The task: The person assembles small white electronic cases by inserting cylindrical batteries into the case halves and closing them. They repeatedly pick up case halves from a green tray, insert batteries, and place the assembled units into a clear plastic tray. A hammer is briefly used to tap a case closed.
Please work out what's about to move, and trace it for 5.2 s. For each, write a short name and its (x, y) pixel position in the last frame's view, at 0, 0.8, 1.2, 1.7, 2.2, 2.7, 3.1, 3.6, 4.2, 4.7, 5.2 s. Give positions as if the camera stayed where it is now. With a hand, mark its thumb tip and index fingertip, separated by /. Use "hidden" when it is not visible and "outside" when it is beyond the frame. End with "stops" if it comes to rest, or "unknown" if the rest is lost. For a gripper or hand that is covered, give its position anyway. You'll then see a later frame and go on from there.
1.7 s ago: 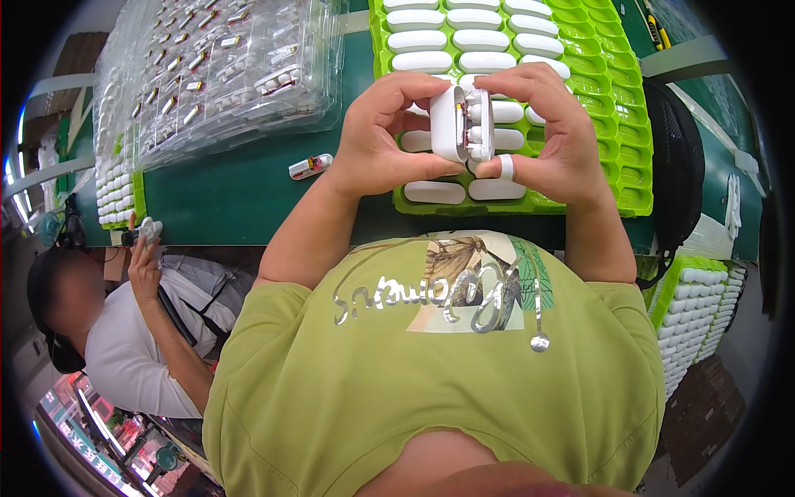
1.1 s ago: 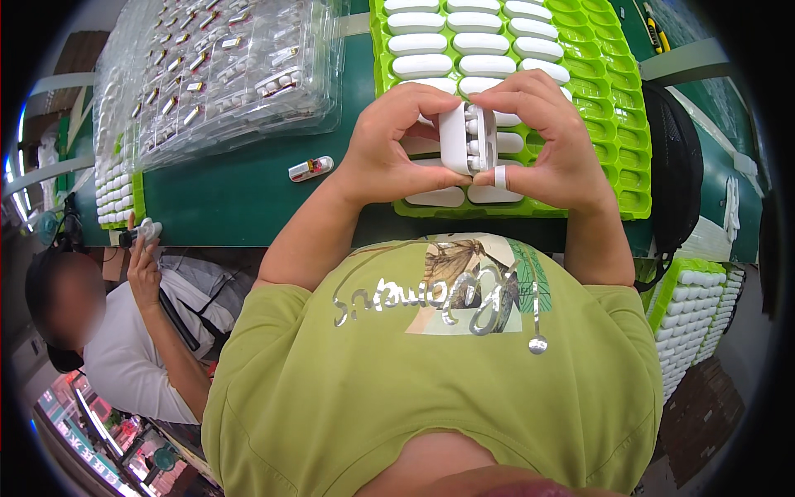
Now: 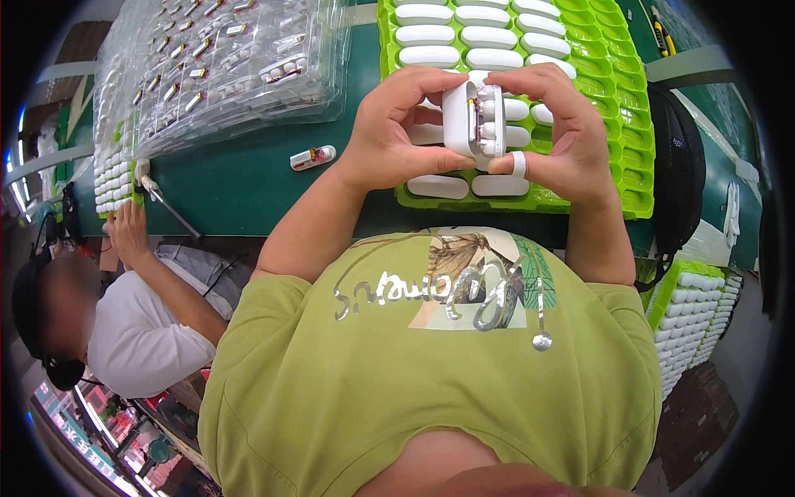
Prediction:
white earbud charging case: (458, 121) (461, 129) (466, 133) (459, 127) (457, 124) (459, 130) (463, 133) (466, 135) (468, 134) (468, 88) (544, 29)
left hand: (466, 163)/(464, 80) (469, 169)/(473, 91) (472, 169)/(476, 94) (464, 167)/(466, 90) (462, 164)/(463, 88) (463, 168)/(468, 93) (465, 172)/(470, 97) (466, 177)/(464, 98) (472, 176)/(466, 100) (471, 116)/(447, 65) outside/(496, 10)
right hand: (493, 160)/(496, 83) (492, 158)/(490, 93) (500, 163)/(487, 100) (490, 163)/(480, 95) (489, 155)/(499, 96) (488, 161)/(487, 97) (486, 163)/(479, 101) (491, 167)/(476, 103) (488, 160)/(470, 96) (496, 114)/(499, 73) outside/(553, 20)

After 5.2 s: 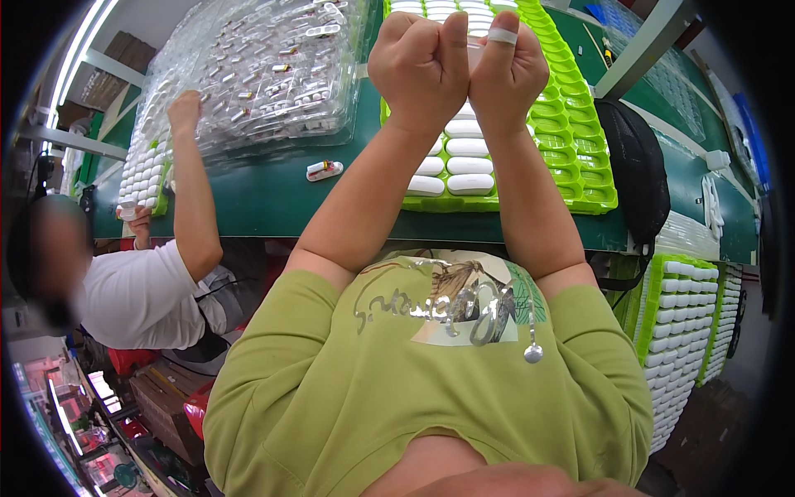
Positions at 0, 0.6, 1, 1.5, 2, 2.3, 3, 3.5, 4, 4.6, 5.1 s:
white earbud charging case: (473, 52) (470, 50) (469, 49) (466, 92) (463, 113) (461, 125) (464, 119) (469, 124) (466, 118) (470, 126) (517, 152)
white case insert with battery: hidden hidden hidden (462, 100) (463, 109) (463, 114) (464, 126) (468, 129) (465, 116) hidden hidden
left hand: (458, 18)/(444, 46) outside/(433, 4) (472, 50)/(438, 27) (465, 110)/(433, 56) (457, 129)/(463, 106) (453, 132)/(460, 118) (461, 141)/(458, 110) (466, 146)/(461, 112) (461, 136)/(461, 122) (464, 140)/(464, 127) (470, 141)/(472, 124)
right hand: (498, 19)/(483, 48) outside/(484, 10) (498, 16)/(499, 44) (479, 100)/(476, 91) (480, 116)/(473, 99) (478, 122)/(471, 110) (480, 141)/(475, 119) (484, 141)/(480, 114) (493, 138)/(476, 114) (491, 134)/(481, 113) (535, 160)/(532, 144)

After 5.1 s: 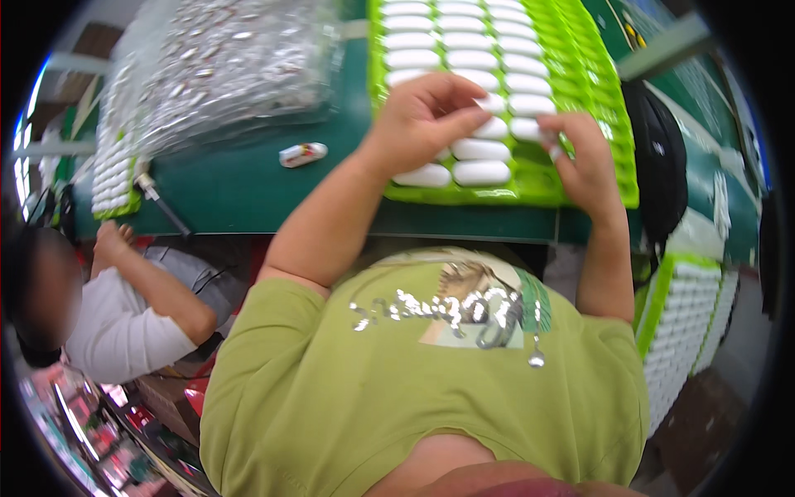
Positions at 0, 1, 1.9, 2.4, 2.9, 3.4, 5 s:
white earbud charging case: hidden outside outside (460, 41) (419, 81) (358, 49) (450, 127)
white case insert with battery: outside outside outside outside outside outside (496, 102)
left hand: (479, 118)/(482, 97) outside outside (460, 81)/(448, 67) (434, 121)/(420, 54) (403, 90)/(345, 18) (417, 192)/(482, 107)
right hand: (551, 141)/(549, 122) (517, 103)/(520, 104) (520, 109)/(526, 108) (461, 57)/(459, 40) (447, 46)/(428, 42) outside (504, 153)/(475, 69)

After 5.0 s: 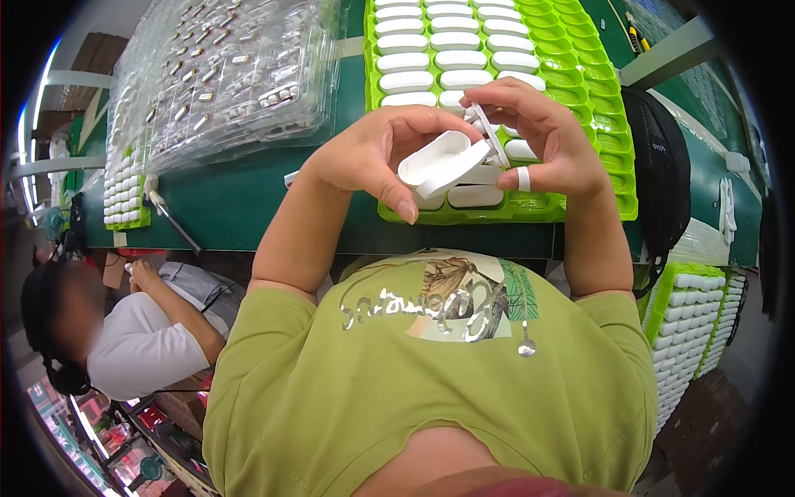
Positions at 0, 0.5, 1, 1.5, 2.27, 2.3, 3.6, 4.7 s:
white earbud charging case: (441, 164) (430, 119) (434, 132) (437, 135) (439, 133) (438, 133) (442, 139) (452, 143)
white case insert with battery: (488, 134) (487, 107) (456, 129) (458, 128) (460, 129) (459, 130) (462, 136) (471, 142)
left hand: (409, 227)/(477, 133) (443, 168)/(431, 89) (460, 171)/(451, 97) (458, 176)/(455, 97) (457, 174)/(452, 96) (456, 173)/(451, 96) (450, 175)/(451, 103) (457, 183)/(454, 110)
right hand: (498, 180)/(469, 94) (487, 153)/(489, 68) (462, 162)/(457, 93) (464, 165)/(461, 96) (463, 172)/(461, 98) (463, 171)/(461, 98) (472, 169)/(461, 106) (475, 172)/(464, 109)

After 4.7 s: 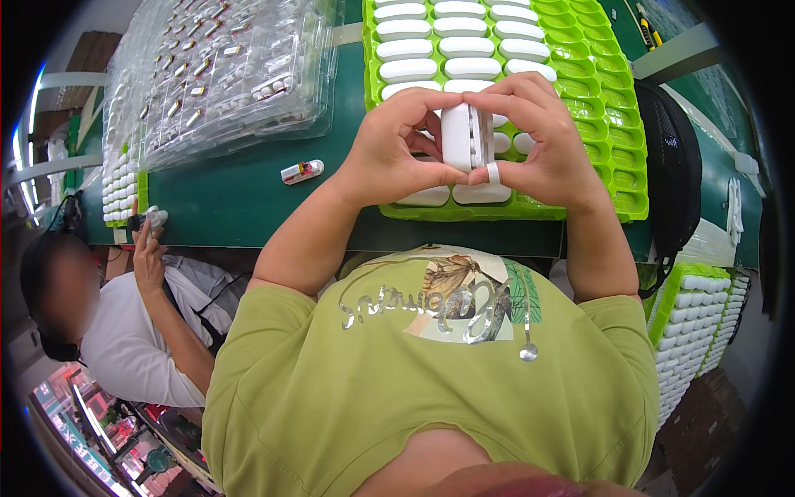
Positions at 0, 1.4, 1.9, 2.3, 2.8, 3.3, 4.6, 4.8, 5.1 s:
white earbud charging case: (457, 137) (456, 135) (460, 104) outside outside outside (414, 138) (416, 175) (417, 180)
left hand: (463, 177)/(459, 101) (473, 188)/(465, 97) (461, 82)/(441, 78) outside unknown
right hand: (482, 167)/(471, 100) (478, 160)/(462, 108) (464, 121)/(477, 79) outside unknown

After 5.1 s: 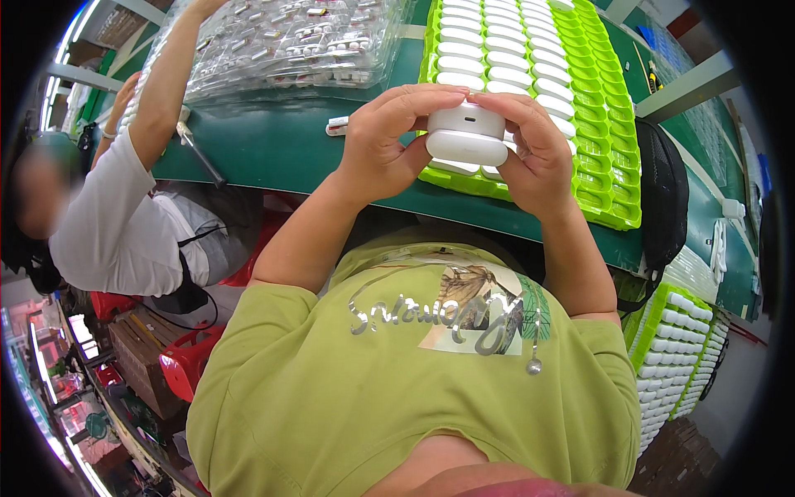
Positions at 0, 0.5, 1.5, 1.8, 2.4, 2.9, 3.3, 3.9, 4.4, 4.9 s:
white earbud charging case: (466, 134) (465, 136) (450, 143) (438, 128) (425, 125) (344, 123) (303, 134) (297, 141) (292, 148) (314, 130)
white case insert with battery: hidden hidden hidden (430, 136) (426, 127) (347, 126) (307, 137) hidden hidden (314, 130)
black-handled hammer: (196, 152) (196, 152) (196, 152) (196, 152) (196, 152) (196, 152) (196, 152) (197, 147) (226, 100) (361, 73)
left hand: (447, 135)/(460, 97) (444, 133)/(461, 106) (434, 144)/(437, 107) (434, 155)/(423, 129) (423, 144)/(415, 132) (352, 142)/(342, 135) (313, 149)/(296, 146) (326, 141)/(299, 128) (284, 161)/(277, 152) (314, 149)/(308, 138)
right hand: (490, 143)/(480, 100) (495, 141)/(475, 106) (471, 142)/(458, 107) (453, 130)/(437, 129) (447, 142)/(430, 139) (462, 135)/(448, 117) (369, 122)/(360, 114) (226, 163)/(229, 138) (265, 105)/(260, 98) (382, 132)/(398, 116)

